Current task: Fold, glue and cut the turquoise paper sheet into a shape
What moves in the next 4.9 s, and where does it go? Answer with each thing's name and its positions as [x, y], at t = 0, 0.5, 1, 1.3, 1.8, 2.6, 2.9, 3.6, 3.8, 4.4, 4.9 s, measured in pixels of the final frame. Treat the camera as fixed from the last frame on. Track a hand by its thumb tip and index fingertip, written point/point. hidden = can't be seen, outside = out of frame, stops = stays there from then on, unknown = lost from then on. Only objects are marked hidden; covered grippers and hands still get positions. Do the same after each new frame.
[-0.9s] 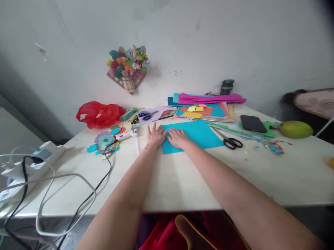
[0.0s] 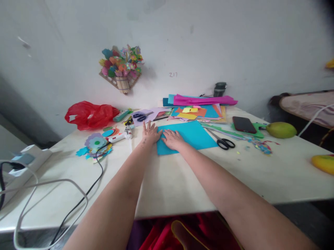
turquoise paper sheet: [186, 137] [186, 137] [186, 137] [186, 136] [182, 133] [182, 133] [182, 133] [181, 133] [181, 133] [180, 131] [177, 125]
left hand: [161, 131]/[158, 128] [162, 131]/[160, 127] [160, 136]/[160, 132] [160, 135]/[160, 130] [160, 132]/[159, 131] [154, 132]/[155, 128] [154, 134]/[151, 136] [155, 138]/[152, 138] [156, 139]/[152, 139] [156, 140]/[152, 138] [153, 127]/[153, 125]

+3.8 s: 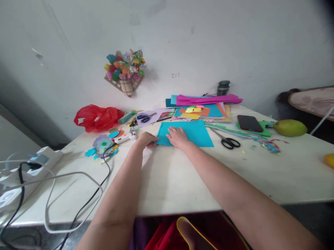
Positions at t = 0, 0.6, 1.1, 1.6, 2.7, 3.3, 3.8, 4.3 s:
turquoise paper sheet: [185, 133] [183, 131] [180, 125] [178, 125] [171, 125] [166, 126] [171, 124] [171, 126]
left hand: [160, 140]/[157, 139] [160, 140]/[156, 138] [157, 128]/[157, 126] [154, 127]/[156, 130] [150, 122]/[152, 126] [145, 123]/[149, 126] [139, 126]/[145, 126] [149, 123]/[148, 126]
right hand: [167, 134]/[168, 130] [167, 129]/[166, 127] [156, 130]/[154, 138] [169, 126]/[166, 125] [175, 126]/[174, 122] [162, 136]/[163, 135] [166, 136]/[168, 134] [169, 137]/[170, 135]

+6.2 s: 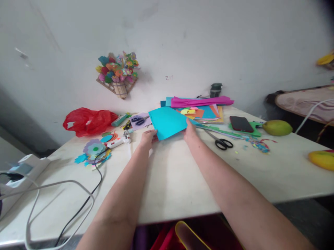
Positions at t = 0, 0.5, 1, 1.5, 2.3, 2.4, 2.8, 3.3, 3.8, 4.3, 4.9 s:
turquoise paper sheet: [168, 122] [172, 114] [177, 122] [175, 122] [169, 121] [169, 122] [169, 122] [169, 122] [168, 121] stops
black-handled scissors: [218, 141] [218, 141] [220, 142] [212, 144] [178, 141] [178, 140] [178, 140] [179, 141] [181, 137] [174, 141] [170, 140]
left hand: [158, 131]/[157, 131] [162, 130]/[161, 129] [163, 130]/[162, 129] [166, 133]/[163, 131] [157, 131]/[155, 130] [157, 131]/[155, 130] [158, 132]/[155, 131] [157, 133]/[156, 131] [156, 132]/[156, 129] stops
right hand: [187, 118]/[186, 118] [180, 118]/[180, 119] [209, 132]/[209, 129] [207, 142]/[205, 139] [182, 141]/[179, 137] [182, 141]/[180, 137] [183, 141]/[179, 139] [184, 144]/[180, 142] [175, 138]/[178, 142] [172, 138]/[174, 145] [166, 136]/[168, 143]

